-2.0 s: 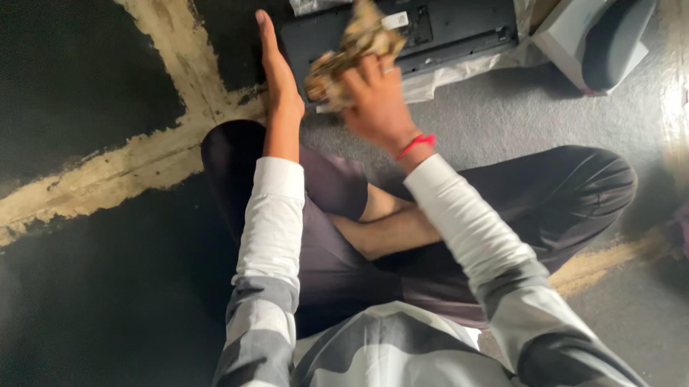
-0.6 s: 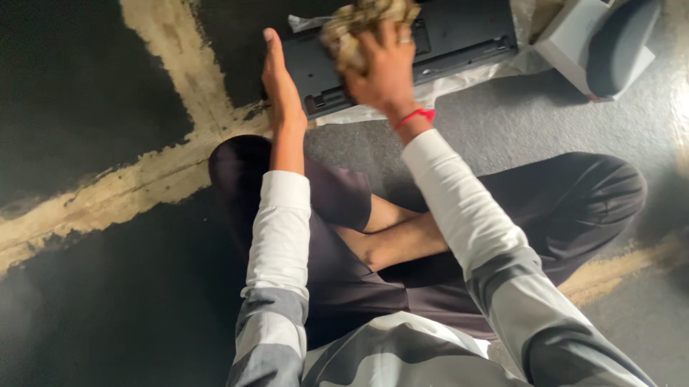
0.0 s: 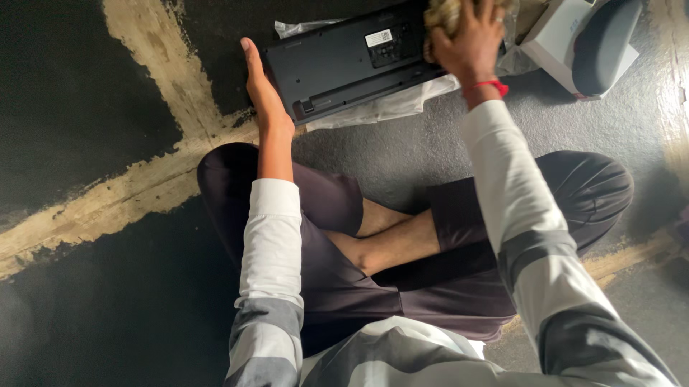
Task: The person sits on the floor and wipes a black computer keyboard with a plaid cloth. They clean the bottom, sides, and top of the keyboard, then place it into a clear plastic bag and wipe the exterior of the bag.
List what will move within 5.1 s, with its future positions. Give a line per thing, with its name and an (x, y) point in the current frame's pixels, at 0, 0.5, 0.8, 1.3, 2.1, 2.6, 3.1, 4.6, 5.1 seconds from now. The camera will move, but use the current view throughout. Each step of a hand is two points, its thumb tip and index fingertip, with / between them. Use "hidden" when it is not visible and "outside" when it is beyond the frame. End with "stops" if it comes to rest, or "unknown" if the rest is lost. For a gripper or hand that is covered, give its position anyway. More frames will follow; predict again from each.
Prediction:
black computer keyboard: (383, 54) (383, 55) (382, 55) (383, 52) (392, 56) (392, 53) (394, 53) (460, 22) (392, 87)
yellow plaid cloth: (458, 15) (449, 52) (372, 71) (311, 67) (423, 51) (444, 109) (487, 114) stops
left hand: (246, 49)/(249, 47) (249, 47)/(254, 40) (252, 46)/(254, 40) (243, 44)/(257, 36) (275, 42)/(270, 45) (288, 53)/(274, 34) (293, 51)/(276, 28) (379, 116)/(369, 92) (366, 85)/(368, 78)
right hand: (441, 33)/outside (423, 73)/(447, 32) (351, 114)/(360, 74) (299, 124)/(285, 84) (400, 82)/(416, 38) (416, 107)/(448, 101) (411, 101)/(421, 53) (497, 27)/(477, 21) (423, 69)/(407, 58)

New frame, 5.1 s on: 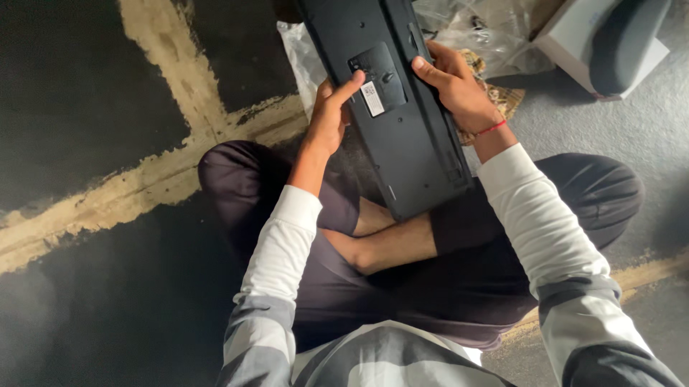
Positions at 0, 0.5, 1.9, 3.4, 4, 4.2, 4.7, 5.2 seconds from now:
black computer keyboard: (385, 77) (368, 57) (341, 57) (340, 56) (326, 53) (328, 52) (320, 49) (322, 48)
yellow plaid cloth: (487, 97) (487, 97) (487, 97) (421, 63) (360, 89) (363, 79) (352, 111) (403, 68)
left hand: (359, 76)/(363, 69) (348, 71)/(343, 66) (342, 73)/(321, 59) (349, 78)/(327, 62) (327, 75)/(316, 61) (332, 77)/(318, 62) (322, 71)/(310, 61) (329, 70)/(317, 63)
right hand: (413, 58)/(400, 47) (432, 67)/(434, 70) (496, 38)/(491, 35) (439, 71)/(456, 22) (376, 132)/(374, 90) (379, 111)/(379, 74) (363, 136)/(363, 96) (406, 85)/(428, 39)

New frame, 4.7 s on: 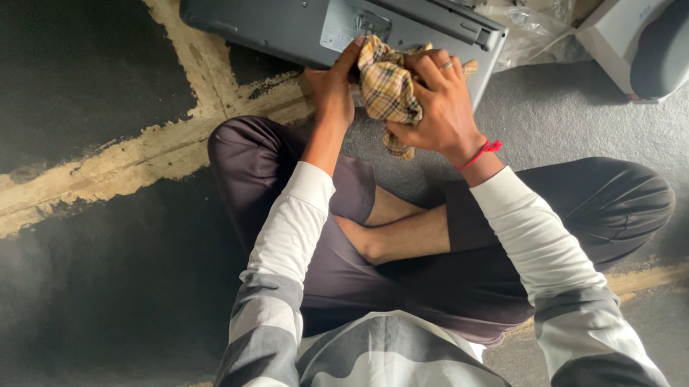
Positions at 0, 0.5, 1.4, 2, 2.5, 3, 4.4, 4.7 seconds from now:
black computer keyboard: (357, 24) (360, 22) (393, 23) (386, 25) (365, 25) (358, 17) (378, 22) (389, 21)
yellow plaid cloth: (396, 88) (455, 46) (406, 20) (417, 17) (537, 41) (412, 77) (446, 43) (382, 16)
left hand: (358, 47)/(344, 35) (366, 46)/(352, 38) (379, 61)/(369, 46) (384, 55)/(377, 36) (364, 46)/(353, 34) (359, 45)/(349, 32) (381, 53)/(368, 38) (378, 55)/(376, 42)
right hand: (395, 118)/(401, 76) (444, 69)/(477, 20) (398, 47)/outside (424, 53)/outside (517, 50)/(535, 37) (407, 117)/(415, 82) (438, 70)/(455, 37) (387, 44)/(391, 5)

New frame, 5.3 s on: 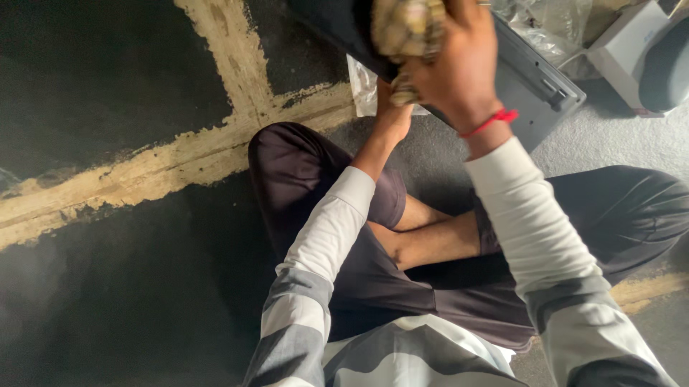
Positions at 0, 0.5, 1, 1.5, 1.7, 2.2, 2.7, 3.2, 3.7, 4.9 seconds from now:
black computer keyboard: (444, 41) (405, 33) (379, 33) (405, 39) (412, 44) (406, 43) (394, 36) (371, 28) (365, 23) (385, 28)
yellow plaid cloth: (409, 32) (492, 73) (506, 60) (571, 57) (572, 60) (574, 62) (561, 63) (561, 59) (566, 63) (522, 88)
left hand: (420, 80)/(407, 61) (409, 59)/(395, 50) (385, 53)/(380, 45) (404, 64)/(395, 50) (412, 68)/(399, 51) (406, 67)/(393, 47) (394, 60)/(383, 49) (373, 52)/(361, 39) (370, 48)/(355, 34) (384, 51)/(363, 39)
right hand: (417, 61)/(419, 18) (484, 111)/(505, 71) (488, 85)/(520, 50) (570, 50)/(586, 34) (576, 51)/(592, 35) (569, 44)/(567, 42) (555, 51)/(571, 36) (541, 45)/(552, 37) (549, 71)/(588, 42) (515, 65)/(524, 59)

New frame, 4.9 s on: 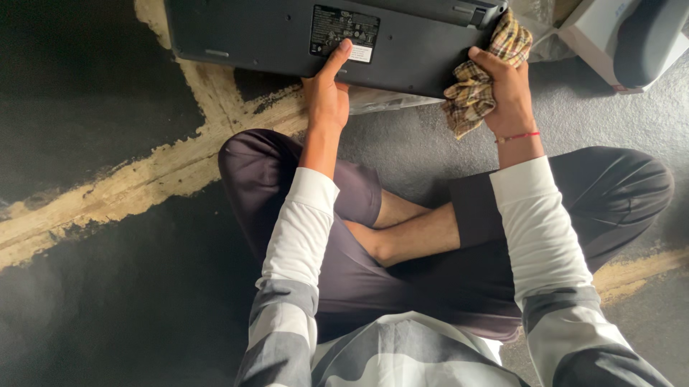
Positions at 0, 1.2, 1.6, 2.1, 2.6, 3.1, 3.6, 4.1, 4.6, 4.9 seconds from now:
black computer keyboard: (344, 26) (377, 30) (375, 33) (370, 33) (362, 30) (359, 27) (352, 23) (491, 78) (484, 59) (486, 55)
yellow plaid cloth: (487, 73) (432, 70) (405, 89) (400, 82) (401, 86) (423, 76) (434, 70) (455, 111) (470, 140) (450, 130)
left hand: (345, 48)/(326, 38) (386, 60)/(376, 45) (376, 65)/(367, 48) (375, 65)/(364, 48) (371, 60)/(353, 43) (369, 58)/(349, 49) (370, 57)/(363, 50) (430, 78)/(419, 39) (465, 119)/(482, 86) (354, 47)/(304, 21)
right hand: (476, 51)/(486, 43) (411, 101)/(433, 57) (405, 122)/(408, 88) (399, 118)/(409, 84) (403, 115)/(409, 88) (409, 97)/(424, 59) (410, 89)/(425, 60) (462, 82)/(454, 57) (478, 87)/(461, 75) (487, 75)/(462, 66)

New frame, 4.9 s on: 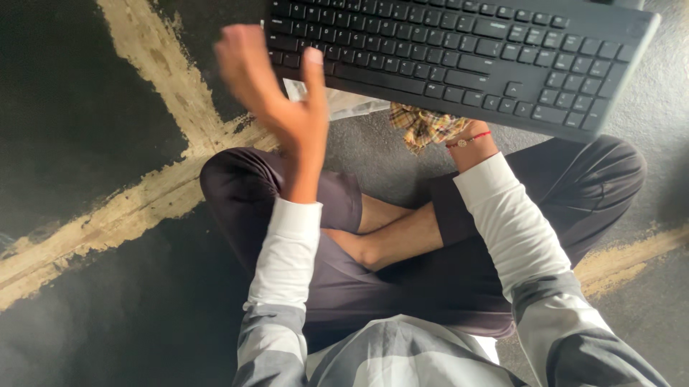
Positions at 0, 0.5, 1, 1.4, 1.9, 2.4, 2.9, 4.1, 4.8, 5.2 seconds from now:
black computer keyboard: (452, 49) (425, 36) (370, 28) (379, 34) (384, 42) (383, 52) (384, 47) (382, 49) (388, 43) (391, 46)
yellow plaid cloth: (426, 126) (422, 117) (507, 60) (513, 13) (486, 16) (461, 24) (342, 18) (422, 37) (413, 38) (286, 82)
left hand: (309, 59)/(255, 40) (245, 56)/(277, 43) (218, 68)/(240, 49) (242, 64)/(261, 51) (258, 65)/(274, 56) (260, 75)/(274, 71) (262, 74)/(276, 73) (263, 75)/(278, 76) (250, 76)/(276, 67) (244, 90)/(273, 72)
right hand: (455, 68)/(430, 62) (462, 44)/(429, 43) (586, 24)/(556, 8) (505, 7)/outside (460, 12)/outside (441, 50)/(470, 13) (347, 47)/(343, 15) (408, 69)/(422, 27) (405, 68)/(412, 28) (294, 116)/(286, 84)

